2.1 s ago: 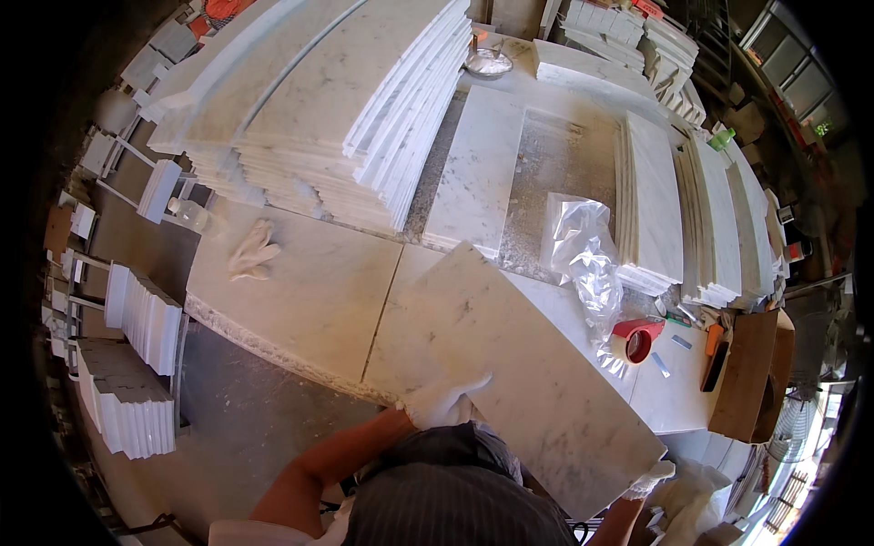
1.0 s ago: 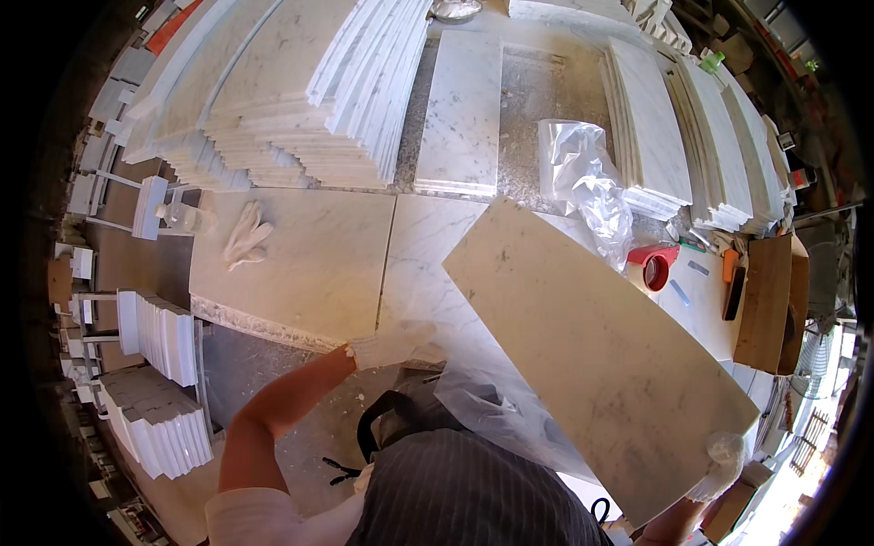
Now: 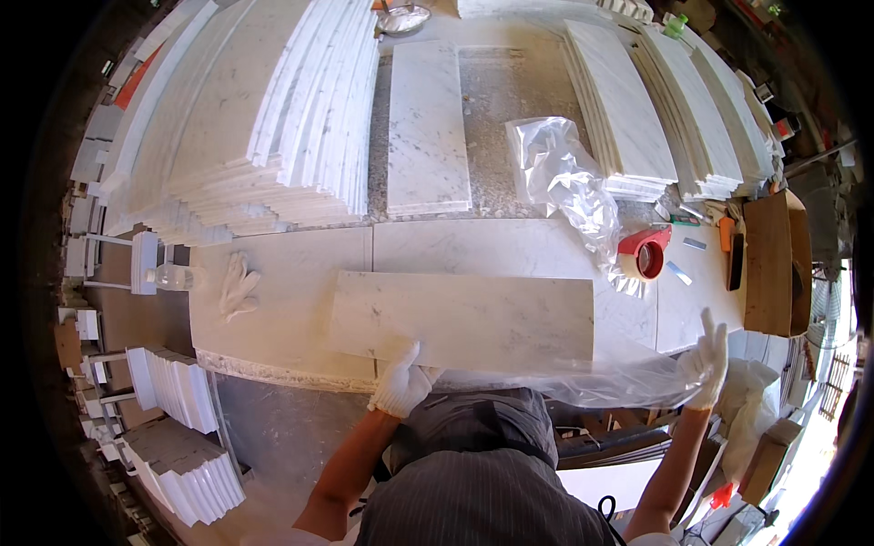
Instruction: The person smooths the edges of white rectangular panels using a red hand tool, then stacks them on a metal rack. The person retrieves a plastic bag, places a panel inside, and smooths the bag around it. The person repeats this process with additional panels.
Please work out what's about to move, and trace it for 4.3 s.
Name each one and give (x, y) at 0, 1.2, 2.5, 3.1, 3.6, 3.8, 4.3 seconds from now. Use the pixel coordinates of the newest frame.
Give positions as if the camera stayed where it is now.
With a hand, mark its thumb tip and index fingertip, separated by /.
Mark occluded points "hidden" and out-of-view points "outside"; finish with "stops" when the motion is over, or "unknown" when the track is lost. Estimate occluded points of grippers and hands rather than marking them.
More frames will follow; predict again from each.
clear plastic sheet: (601, 381) (496, 401) (470, 325) (448, 351) (474, 321) (476, 321) (464, 336)
left hand: (413, 342)/(422, 330) (531, 412)/(541, 354) (395, 283)/(389, 275) (378, 343)/(376, 332) (492, 315)/(503, 294) (508, 311)/(517, 288) (433, 225)/(425, 193)
right hand: (729, 330)/(704, 310) (613, 280)/(590, 260) (582, 314)/(572, 312) (554, 331)/(547, 328) (565, 348)/(575, 333) (493, 368)/(560, 335) (552, 368)/(538, 378)

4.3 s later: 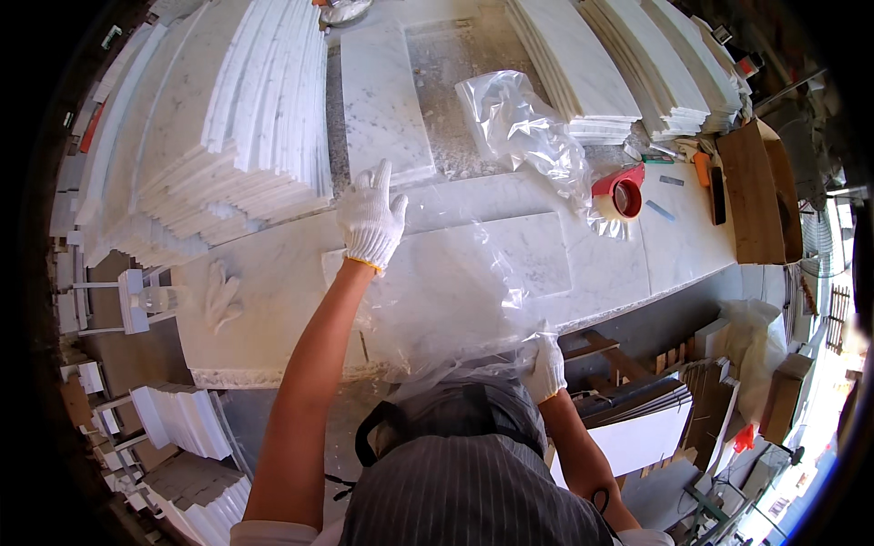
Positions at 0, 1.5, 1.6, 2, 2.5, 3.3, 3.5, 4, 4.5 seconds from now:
clear plastic sheet: (448, 303) (466, 314) (467, 313) (455, 303) (443, 311) (441, 301) (441, 300) (453, 296) (459, 292)
left hand: (398, 196)/(384, 165) (540, 313)/(554, 292) (541, 315)/(556, 294) (503, 337)/(512, 315) (365, 389)/(347, 381) (360, 378)/(365, 375) (360, 379)/(364, 376) (451, 310)/(445, 291) (495, 299)/(500, 268)
right hand: (546, 324)/(534, 336) (572, 373)/(570, 376) (572, 374)/(575, 373) (528, 288)/(535, 263) (529, 286)/(533, 261) (522, 290)/(525, 266) (520, 293)/(523, 268) (520, 293)/(523, 268) (564, 259)/(587, 241)

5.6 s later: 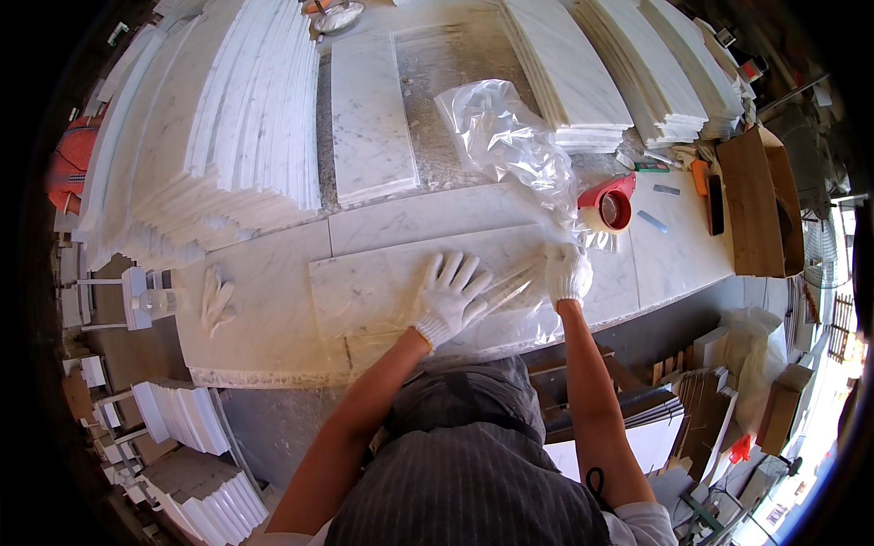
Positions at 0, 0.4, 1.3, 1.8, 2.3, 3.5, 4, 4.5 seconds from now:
clear plastic sheet: (444, 300) (432, 304) (427, 309) (426, 310) (427, 310) (432, 308) stops
left hand: (485, 304)/(487, 275) (486, 303)/(487, 273) (302, 307)/(282, 299) (338, 338)/(321, 341) (331, 341)/(323, 345) (360, 345)/(345, 329) (398, 370)/(404, 349) (386, 207)/(363, 180)
right hand: (554, 247)/(559, 251) (541, 254)/(553, 243) (521, 267)/(534, 238) (524, 267)/(536, 238) (521, 267)/(533, 239) (521, 270)/(530, 241) stops

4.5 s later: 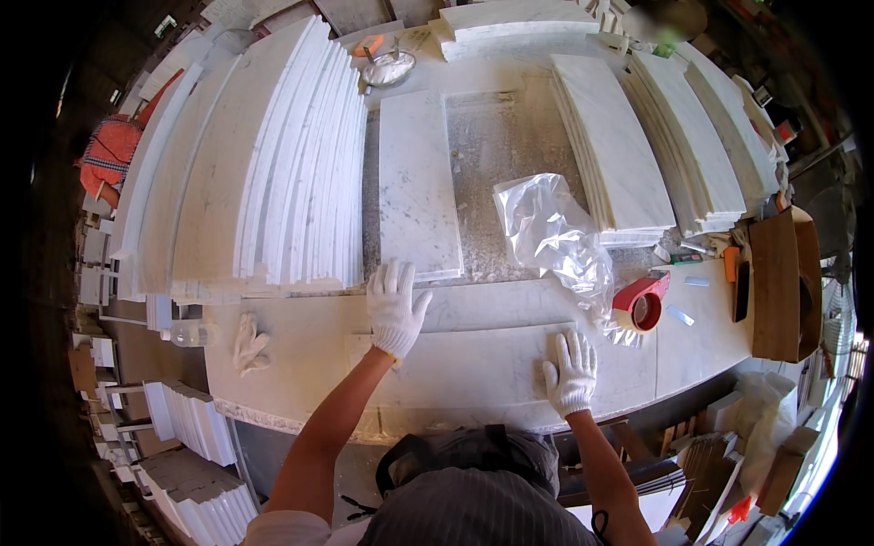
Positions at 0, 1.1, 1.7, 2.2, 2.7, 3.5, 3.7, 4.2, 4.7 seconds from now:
white marble panel: (417, 183) (435, 181) (437, 174) (401, 162) (405, 223) (486, 380) (490, 379) (474, 373) (465, 374)
left hand: (428, 291)/(408, 264) (470, 187)/(432, 164) (466, 186)/(441, 148) (405, 161)/(391, 154) (373, 220)/(376, 219) (427, 367)/(417, 367) (442, 362)/(439, 362) (458, 342)/(450, 331) (427, 409)/(431, 368)
right hand: (550, 367)/(564, 339) (549, 371)/(563, 345) (548, 370)/(560, 345) (546, 367)/(560, 342) (548, 365)/(563, 338) (582, 344)/(577, 326) (585, 348)/(582, 326) (576, 353)/(586, 325) (573, 350)/(583, 321)

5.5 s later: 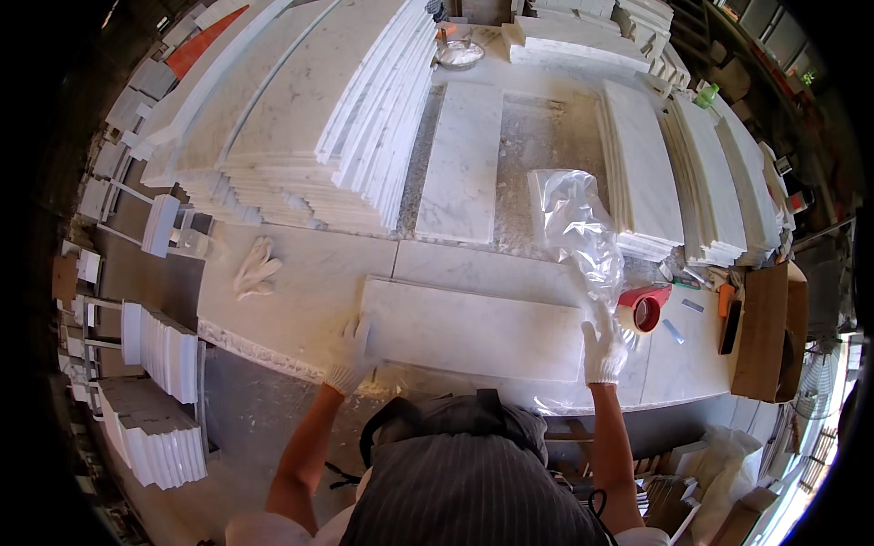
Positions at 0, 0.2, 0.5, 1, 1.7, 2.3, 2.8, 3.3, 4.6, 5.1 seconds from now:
white marble panel: (474, 332) (471, 332) (477, 330) (476, 327) (474, 302) (474, 302) (474, 302) (474, 302) hidden hidden
white marble panel: (462, 160) (462, 160) (462, 160) (462, 160) (462, 160) (477, 145) (505, 173) (552, 329) (474, 329) (469, 330)
left hand: (383, 360)/(365, 315) (381, 360)/(364, 315) (383, 357)/(367, 316) (380, 357)/(365, 314) (446, 231)/(433, 212) (455, 206)/(448, 208) (433, 177)/(454, 179) (476, 314)/(487, 305) (373, 330)/(357, 313) (371, 331)/(354, 313)
right hand: (590, 327)/(606, 303) (601, 325)/(617, 307) (567, 350)/(576, 348) (565, 354)/(579, 342) (487, 261)/(501, 245) (491, 220)/(492, 226) (532, 264)/(533, 254) (686, 415)/(659, 399) (568, 328)/(580, 335) (623, 324)/(631, 317)

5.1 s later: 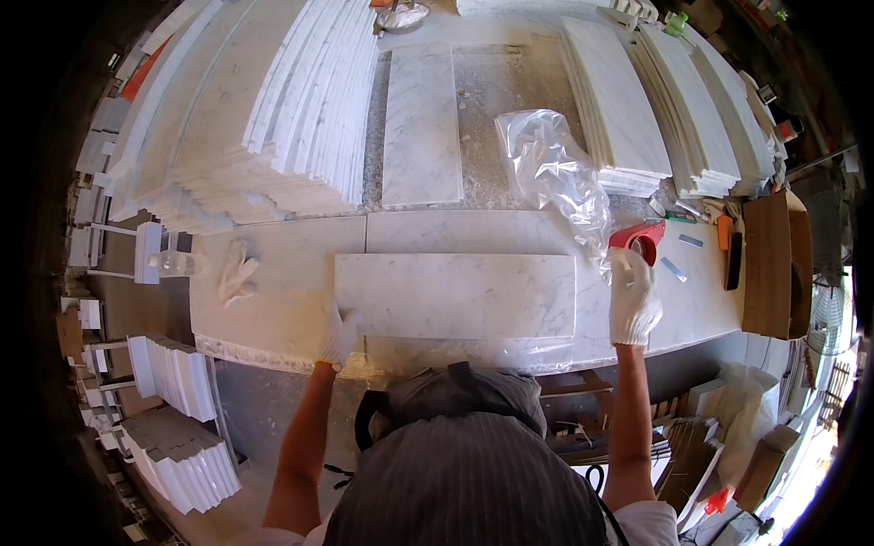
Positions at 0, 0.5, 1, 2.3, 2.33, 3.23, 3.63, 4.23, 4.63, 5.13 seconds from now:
clear plastic sheet: (457, 355) (457, 355) (458, 356) (459, 277) (460, 275) (461, 275) (456, 275) (461, 276) (478, 270) (468, 281)
left hand: (356, 313)/(338, 298) (360, 311)/(342, 300) (359, 322)/(333, 306) (325, 243)/(336, 234) (323, 238)/(334, 228) (371, 267)/(353, 242) (357, 261)/(335, 258) (351, 247)/(346, 252) (409, 215)/(392, 193) (421, 146)/(382, 141)
right hand: (615, 267)/(623, 258) (560, 314)/(572, 306) (565, 327)/(587, 314) (602, 233)/(585, 223) (607, 225)/(592, 214) (552, 254)/(578, 232) (558, 243)/(560, 238) (565, 246)/(567, 253) stops

